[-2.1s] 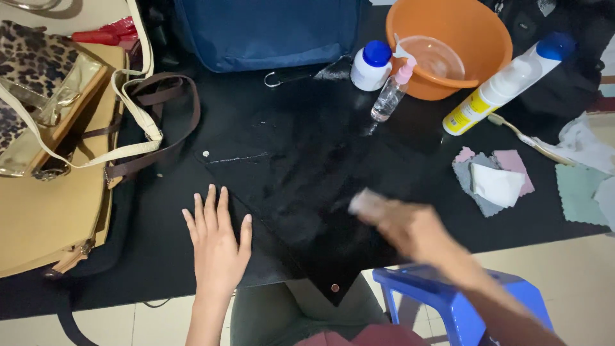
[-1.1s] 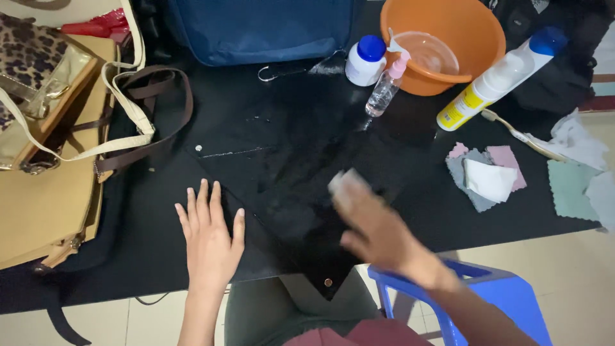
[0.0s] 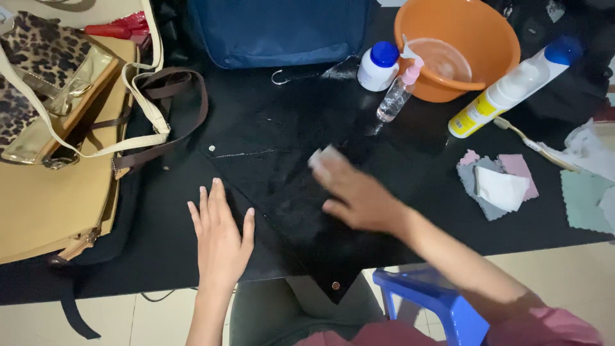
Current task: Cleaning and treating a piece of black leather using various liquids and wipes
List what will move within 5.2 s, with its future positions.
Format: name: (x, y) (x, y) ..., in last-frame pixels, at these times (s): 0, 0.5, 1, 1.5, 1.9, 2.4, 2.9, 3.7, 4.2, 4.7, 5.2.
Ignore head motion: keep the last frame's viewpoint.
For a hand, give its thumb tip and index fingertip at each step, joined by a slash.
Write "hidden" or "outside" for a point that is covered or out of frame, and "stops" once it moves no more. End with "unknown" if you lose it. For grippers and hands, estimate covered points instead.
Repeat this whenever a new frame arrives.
white wet wipe: (324, 160) (300, 158) (292, 155) (254, 148) (251, 173) (273, 157) (412, 178) (417, 151) (403, 164) (337, 232) (292, 266)
right hand: (327, 210)/(314, 169) (304, 201)/(287, 172) (295, 197)/(279, 167) (255, 188)/(243, 160) (259, 202)/(242, 185) (280, 201)/(265, 167) (423, 212)/(404, 185) (389, 185)/(397, 153) (396, 205)/(389, 170) (357, 276)/(332, 241) (322, 320)/(286, 274)

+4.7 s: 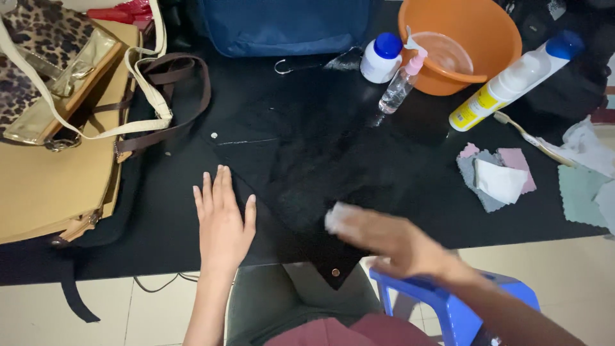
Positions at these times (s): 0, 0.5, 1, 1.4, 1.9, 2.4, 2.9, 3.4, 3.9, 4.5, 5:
black leather piece with snaps: (322, 167) (322, 167) (322, 167) (322, 167) (322, 167) (322, 167) (322, 167) (322, 167) (322, 167) (331, 166) (365, 167)
white wet wipe: (338, 218) (293, 250) (221, 148) (276, 203) (426, 135) (409, 147) (379, 172) (298, 218) (279, 200) (229, 147) (272, 169)
left hand: (252, 197)/(227, 169) (251, 197)/(225, 169) (246, 197)/(215, 169) (245, 196)/(212, 167) (254, 193)/(215, 165) (253, 194)/(217, 167) (252, 196)/(218, 168) (253, 197)/(220, 170) (253, 198)/(219, 169) (251, 200)/(216, 169) (259, 198)/(257, 175)
right hand: (357, 261)/(333, 227) (323, 302)/(288, 257) (237, 190)/(216, 165) (291, 268)/(265, 221) (403, 173)/(406, 146) (396, 180)/(396, 149) (392, 215)/(378, 184) (308, 276)/(290, 225) (292, 245)/(272, 210) (230, 194)/(219, 164) (276, 220)/(262, 182)

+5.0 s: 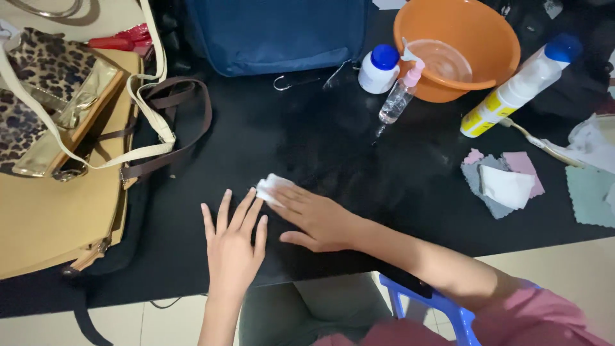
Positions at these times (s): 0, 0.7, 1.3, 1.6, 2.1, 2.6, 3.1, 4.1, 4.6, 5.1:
black leather piece with snaps: (367, 183) (361, 188) (365, 185) (356, 184) (333, 176) stops
white wet wipe: (274, 188) (379, 173) (322, 196) (313, 193) (279, 202) (399, 146) (419, 155) (336, 259) (350, 184) (419, 138)
left hand: (263, 218)/(260, 195) (252, 200)/(240, 179) (248, 185)/(238, 189) (243, 181)/(234, 167) (220, 173)/(199, 156) (282, 230)/(261, 196) (286, 222)/(260, 190) stops
right hand: (281, 240)/(266, 201) (375, 219)/(363, 182) (321, 256)/(310, 210) (314, 248)/(302, 207) (285, 260)/(270, 213) (384, 192)/(383, 157) (417, 191)/(406, 161) (362, 312)/(327, 268) (351, 244)/(337, 193) (390, 180)/(395, 139)

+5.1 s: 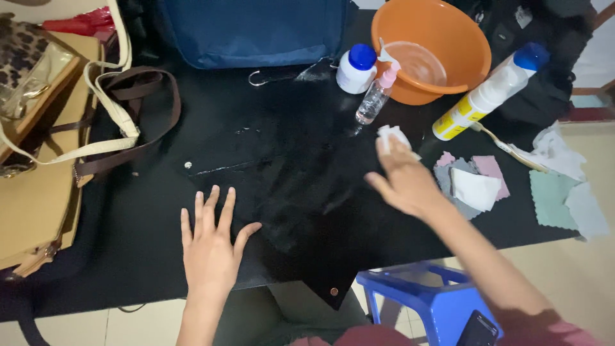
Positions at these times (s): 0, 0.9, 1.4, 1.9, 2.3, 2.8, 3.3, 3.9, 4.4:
white wet wipe: (393, 140) (277, 237) (211, 172) (363, 191) (397, 147) (407, 163) stops
pink and grey polishing cloth: (490, 171) (490, 171) (490, 171) (490, 171) (490, 171) (490, 171) (490, 171) (425, 165) (249, 204)
left hand: (257, 226)/(231, 191) (244, 221)/(227, 189) (215, 227)/(187, 192) (230, 217)/(190, 192) (231, 218)/(192, 193) (232, 218)/(194, 192) (234, 217)/(195, 191) (232, 221)/(200, 190) (256, 215)/(259, 216)
right hand: (366, 181)/(371, 140) (286, 301)/(266, 243) (219, 221)/(201, 189) (373, 225)/(356, 202) (408, 140)/(404, 128) (451, 156)/(458, 142) (493, 169)/(499, 174) (434, 167)/(433, 159) (259, 221)/(265, 188)

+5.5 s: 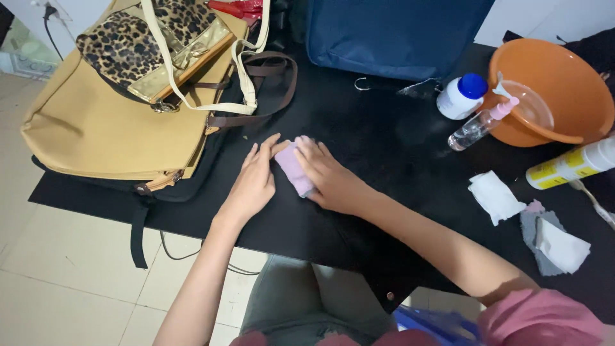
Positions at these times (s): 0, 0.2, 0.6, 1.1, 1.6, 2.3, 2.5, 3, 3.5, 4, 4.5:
pink and grey polishing cloth: (293, 168) (296, 161) (303, 164) (315, 176) (329, 193) (372, 244) (385, 264) outside (405, 246) (405, 246) (396, 232)
left hand: (264, 174)/(281, 134) (265, 168)/(272, 130) (275, 163)/(279, 135) (284, 159)/(284, 139) (302, 165)/(297, 147) (305, 167)/(299, 145) (304, 166)/(298, 145) (305, 169)/(299, 146) (307, 167)/(300, 148) (307, 160)/(289, 135) (302, 148)/(295, 133)
right hand: (305, 192)/(291, 154) (284, 183)/(275, 151) (293, 189)/(283, 157) (302, 202)/(293, 170) (318, 222)/(308, 189) (357, 280)/(345, 240) (370, 298)/(355, 258) (427, 324)/(398, 327) (490, 160)/(424, 152) (428, 170)/(378, 170) (364, 250)/(372, 213)

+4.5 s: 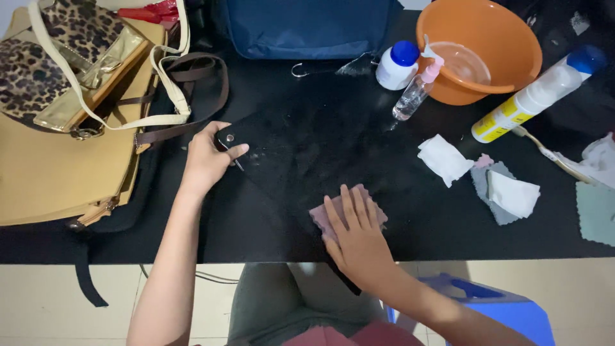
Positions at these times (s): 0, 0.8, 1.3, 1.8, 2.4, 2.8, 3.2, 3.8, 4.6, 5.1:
black leather piece with snaps: (334, 168) (335, 167) (340, 167) (334, 168) (337, 168) (339, 166) (334, 167) (312, 155) (307, 159) (308, 163)
pink and grey polishing cloth: (347, 213) (273, 158) (312, 181) (349, 214) (389, 252) (445, 215) (445, 157) (319, 185) (402, 150) (404, 162)
left hand: (245, 147)/(235, 133) (238, 140)/(237, 133) (238, 140)/(236, 133) (237, 140)/(235, 133) (238, 141)/(235, 138) (226, 126)/(225, 135) (289, 208)/(257, 166) (271, 190)/(240, 158) (271, 193)/(252, 164) (272, 193)/(252, 162)
right hand: (325, 237)/(325, 198) (269, 184)/(246, 163) (307, 205)/(288, 176) (343, 238)/(324, 205) (380, 275)/(362, 239) (473, 208)/(456, 199) (472, 147)/(457, 138) (308, 225)/(295, 188) (380, 174)/(386, 146) (386, 182)/(389, 156)

